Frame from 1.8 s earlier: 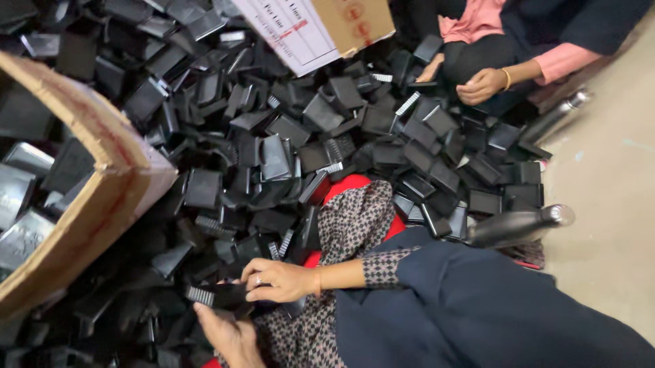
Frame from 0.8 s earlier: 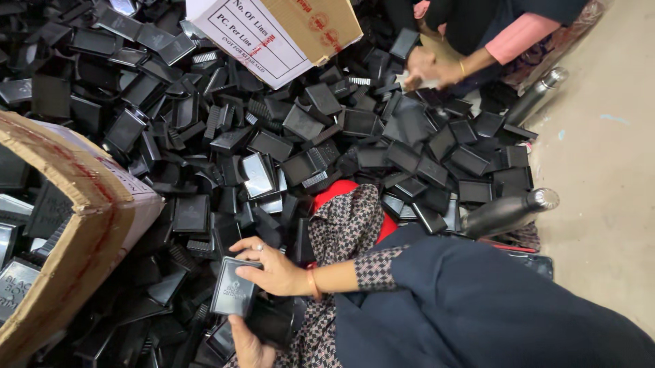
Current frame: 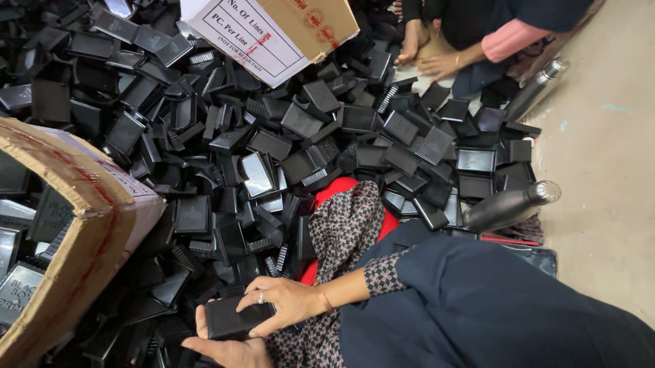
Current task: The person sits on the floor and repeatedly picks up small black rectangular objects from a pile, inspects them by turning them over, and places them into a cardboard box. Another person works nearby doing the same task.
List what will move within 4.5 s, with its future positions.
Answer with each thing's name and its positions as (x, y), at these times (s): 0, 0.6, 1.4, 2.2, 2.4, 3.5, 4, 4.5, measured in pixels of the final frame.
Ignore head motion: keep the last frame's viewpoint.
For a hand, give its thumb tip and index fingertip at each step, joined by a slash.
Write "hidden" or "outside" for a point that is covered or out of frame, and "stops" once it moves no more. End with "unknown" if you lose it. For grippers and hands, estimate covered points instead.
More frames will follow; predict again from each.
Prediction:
black plastic case half: (237, 316) (232, 301) hidden hidden hidden hidden hidden hidden
black plastic case half: hidden hidden hidden (254, 325) (238, 346) (260, 313) (243, 304) (234, 288)
black plastic case half: hidden hidden hidden hidden (212, 239) (258, 288) (251, 298) (234, 288)
left hand: (190, 340)/(202, 305) (219, 321)/(205, 306) (214, 340)/(216, 330) (227, 323)/(236, 298) (224, 363)/(209, 331) (209, 316)/(233, 290) (226, 299)/(216, 287) (251, 296)/(238, 291)
right hand: (259, 337)/(240, 309) (255, 304)/(237, 288) unknown

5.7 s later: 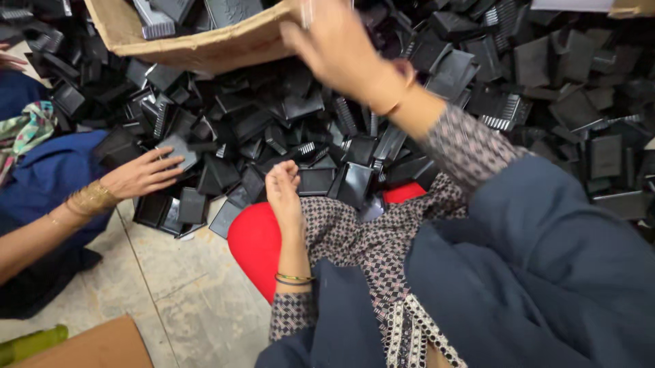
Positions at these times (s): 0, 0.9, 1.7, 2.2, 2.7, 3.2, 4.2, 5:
black plastic case half: hidden (314, 212) (327, 182) (339, 180) (319, 145) hidden hidden hidden
black plastic case half: hidden (333, 116) (334, 160) (343, 177) (318, 142) hidden hidden hidden
black plastic case half: hidden hidden hidden hidden hidden (340, 154) (332, 196) (335, 170)
black plastic case half: hidden hidden hidden hidden hidden hidden (420, 50) (341, 165)
left hand: (278, 170)/(287, 165) (301, 186)/(297, 190) (294, 148)/(317, 137) (294, 153)/(321, 154) (267, 175)/(277, 147) (289, 165)/(299, 163) (317, 167)/(324, 167) (290, 158)/(317, 139)
right hand: (300, 71)/(300, 52) (327, 127)/(337, 112) (341, 176)/(338, 149) (349, 209)/(341, 170) (349, 152)/(326, 125) (349, 166)/(347, 158) (391, 90)/(392, 76) (344, 186)/(340, 159)

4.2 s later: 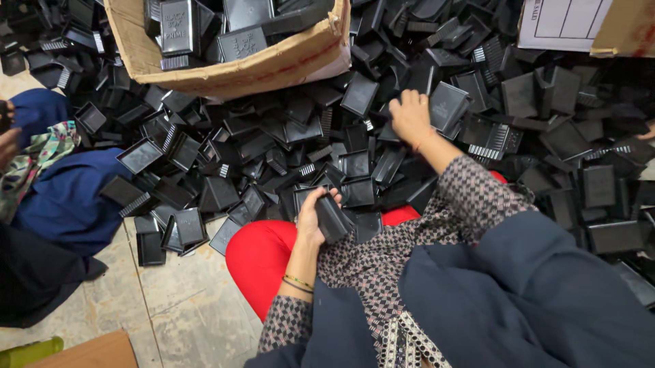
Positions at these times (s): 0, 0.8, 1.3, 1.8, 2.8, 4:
black plastic case half: (331, 218) (333, 192) (331, 188) hidden hidden hidden
black plastic case half: (418, 82) (339, 187) (331, 188) hidden hidden hidden
black plastic case half: hidden hidden hidden hidden (305, 206) (333, 196)
black plastic case half: hidden hidden hidden hidden (372, 115) (349, 180)
left hand: (317, 189)/(324, 189) (291, 180)/(318, 162) (324, 177)/(312, 155) (271, 186)/(270, 176) (302, 193)/(292, 181) (300, 175)/(323, 157)
right hand: (390, 117)/(391, 105) (341, 207)/(337, 181) (345, 191)/(337, 176) unknown

